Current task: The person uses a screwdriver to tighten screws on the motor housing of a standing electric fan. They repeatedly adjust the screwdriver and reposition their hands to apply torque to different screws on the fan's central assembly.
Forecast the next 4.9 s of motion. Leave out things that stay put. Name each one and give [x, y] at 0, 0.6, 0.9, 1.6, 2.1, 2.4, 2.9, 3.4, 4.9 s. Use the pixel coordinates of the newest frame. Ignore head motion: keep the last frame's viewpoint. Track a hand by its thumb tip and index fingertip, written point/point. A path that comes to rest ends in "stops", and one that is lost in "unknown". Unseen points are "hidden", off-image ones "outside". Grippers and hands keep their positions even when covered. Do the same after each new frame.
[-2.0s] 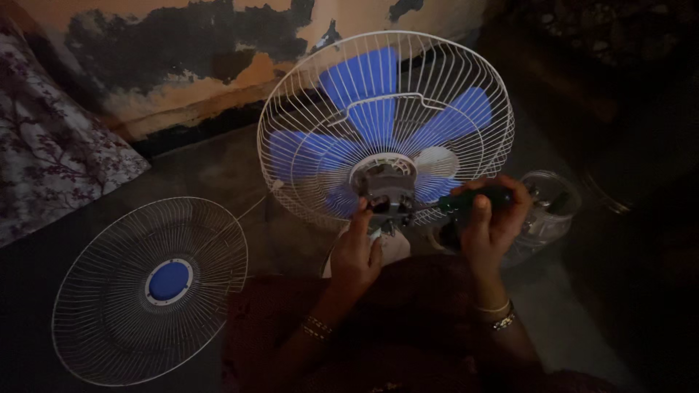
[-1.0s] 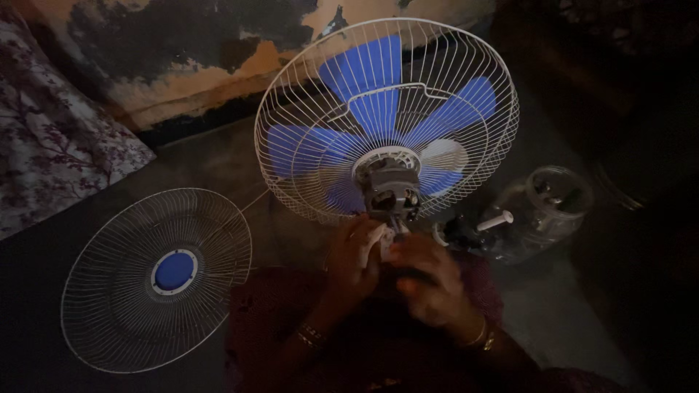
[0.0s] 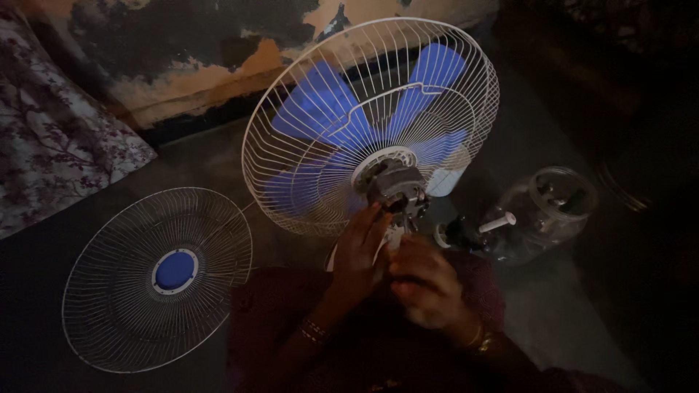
green-handled screwdriver: [406, 273] [409, 230] [372, 267] [399, 265] [429, 254] [452, 223] [394, 282] [387, 272] [412, 272]
left hand: [387, 244]/[386, 213] [391, 238]/[388, 210] [390, 242]/[384, 212] [388, 238]/[386, 212] [388, 239]/[387, 212] [391, 239]/[390, 214] [387, 241]/[389, 220] [390, 241]/[380, 215] [387, 237]/[377, 224]
right hand: [392, 289]/[398, 289] [398, 235]/[399, 220] [357, 286]/[354, 280] [384, 283]/[381, 266] [423, 258]/[439, 247] [464, 236]/[483, 216] [363, 325]/[369, 329] [369, 333]/[367, 330] [414, 342]/[424, 323]

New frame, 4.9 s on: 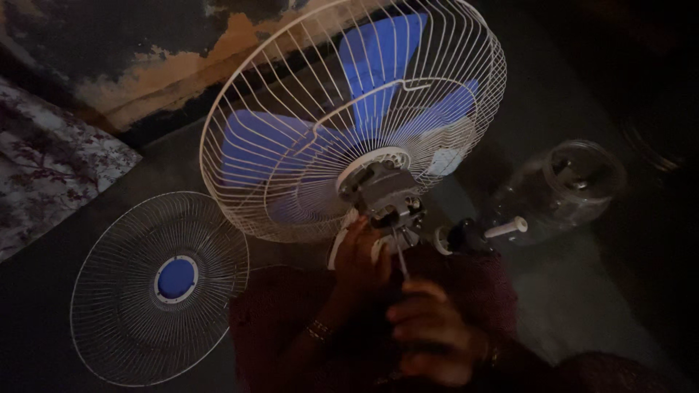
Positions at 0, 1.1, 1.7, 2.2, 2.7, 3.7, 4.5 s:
electric fan with blue blades: [374, 167] [382, 178] [384, 173] [384, 175] [391, 180] [393, 180] [386, 190]
green-handled screwdriver: [411, 293] [404, 305] [407, 300] [438, 327] [477, 312] [469, 309] [445, 349]
left hand: [385, 244]/[373, 232] [382, 245]/[379, 230] [381, 239]/[366, 218] [377, 244]/[361, 219] [378, 249]/[358, 223] [381, 252]/[359, 224] [422, 313]/[420, 287]
right hand: [414, 371]/[423, 355] [389, 344]/[401, 334] [388, 346]/[400, 343] [438, 388]/[460, 372] [471, 351]/[493, 335] [463, 350]/[478, 326] [429, 368]/[427, 336]

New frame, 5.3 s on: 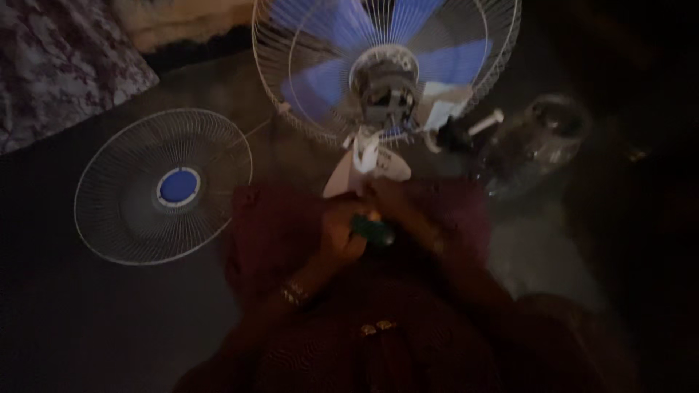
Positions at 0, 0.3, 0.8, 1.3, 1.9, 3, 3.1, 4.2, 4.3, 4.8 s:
green-handled screwdriver: [366, 227] [387, 170] [380, 189] [354, 190] [350, 197] [353, 198] [354, 197] [349, 198] [338, 196] [363, 181]
left hand: [372, 213]/[375, 210] [396, 156]/[403, 145] [383, 199]/[397, 189] [370, 178]/[374, 175] [361, 186]/[366, 186] [363, 188]/[368, 188] [363, 189]/[368, 189] [358, 186]/[363, 187] [353, 186]/[356, 188] [374, 180]/[348, 154]
right hand: [364, 185]/[374, 188] [380, 158]/[390, 163] [357, 205]/[367, 210] [359, 190]/[366, 195] [393, 190]/[399, 197] [386, 185]/[393, 191] [385, 186]/[392, 192] [370, 211]/[377, 214] [368, 211]/[374, 214] [364, 205]/[371, 208]

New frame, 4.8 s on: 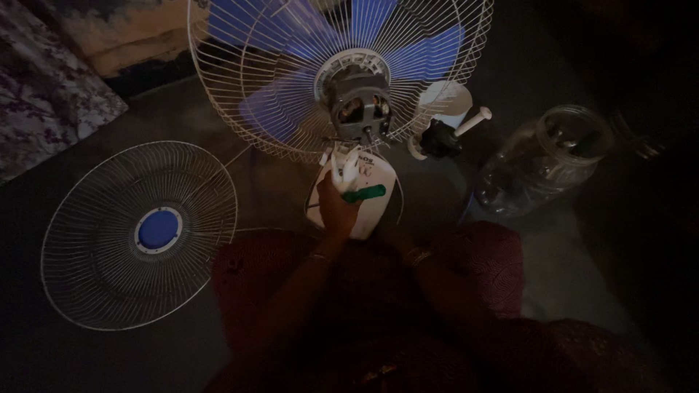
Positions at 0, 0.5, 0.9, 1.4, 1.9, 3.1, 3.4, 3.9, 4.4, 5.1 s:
electric fan with blue blades: [352, 74] [356, 65] [357, 56] [360, 61] [358, 71] outside outside outside outside outside
green-handled screwdriver: [349, 198] [330, 187] [323, 176] [333, 181] [355, 204] [368, 168] [373, 168] [364, 148] [380, 159] [381, 159]
small metal screw: hidden hidden hidden hidden hidden [426, 118] [422, 81] [415, 121] stops
left hand: [362, 196]/[331, 169] [351, 171]/[321, 156] [343, 161]/[315, 147] [351, 166]/[323, 151] [367, 197]/[342, 177] [405, 136]/[391, 107] [414, 151]/[402, 131] [399, 144]/[394, 122] [409, 149]/[406, 124] [405, 148]/[399, 135]

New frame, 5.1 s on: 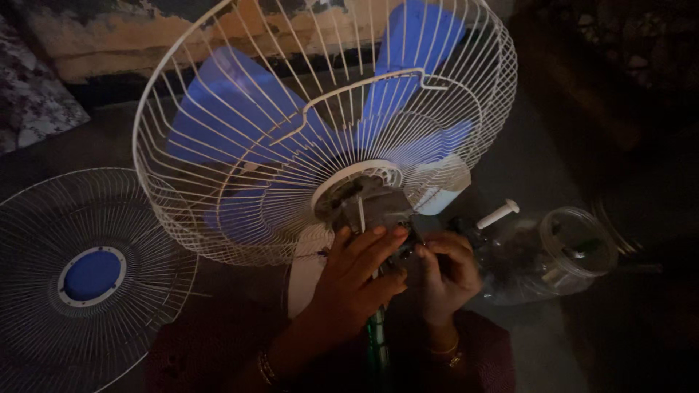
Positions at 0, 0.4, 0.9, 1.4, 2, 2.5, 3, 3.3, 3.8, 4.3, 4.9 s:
green-handled screwdriver: [374, 303] [371, 306] [372, 307] [369, 307] [369, 306] [367, 307] [369, 308] [368, 308] [366, 305] [348, 303] [347, 310]
small metal screw: [416, 245] [421, 244] hidden hidden hidden hidden hidden hidden [410, 256] [400, 247] [403, 256]
left hand: [403, 291]/[398, 278] [402, 295]/[399, 281] [398, 290]/[400, 286] [399, 288]/[397, 283] [397, 292]/[397, 285] [399, 292]/[393, 288] [399, 292]/[392, 290] [398, 292]/[392, 287] [396, 293]/[389, 289] [377, 285]/[374, 288] [382, 296]/[370, 291]
right hand: [420, 244]/[429, 241] [428, 250]/[439, 242] [408, 256]/[422, 236] [402, 257]/[415, 234] [415, 270]/[426, 233] [413, 287]/[415, 234] [423, 284]/[428, 247] [414, 265]/[427, 243] [417, 258]/[420, 250] [407, 244]/[408, 236] [422, 285]/[422, 277]

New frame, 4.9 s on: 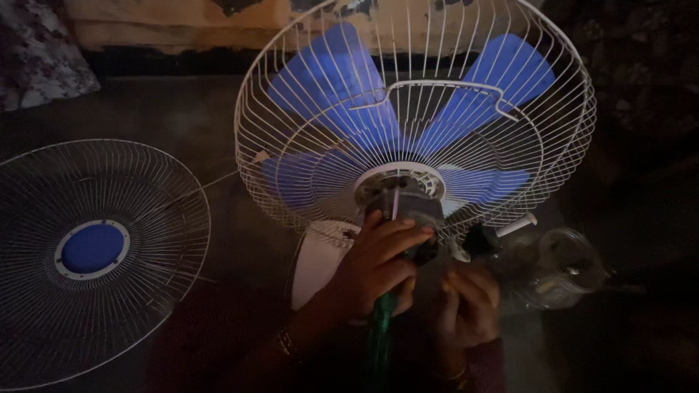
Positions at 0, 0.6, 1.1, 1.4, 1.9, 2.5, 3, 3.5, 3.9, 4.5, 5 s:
green-handled screwdriver: [384, 293] [382, 295] [393, 315] [395, 312] stops
small metal screw: [437, 250] [439, 258] [441, 239] [452, 235] [447, 236] [449, 236] [444, 222] [449, 223] [450, 228] [454, 222] [451, 222]
left hand: [419, 284]/[409, 277] [410, 279]/[406, 279] [426, 301]/[418, 291] stops
right hand: [450, 278]/[453, 271] [447, 265]/[452, 258] [444, 253]/[447, 243] [459, 252]/[460, 243] [457, 252]/[458, 245] [451, 238]/[455, 243] [448, 226]/[456, 228] [455, 230]/[460, 227] [451, 231]/[460, 226] [457, 227]/[464, 227] [456, 228]/[464, 228]

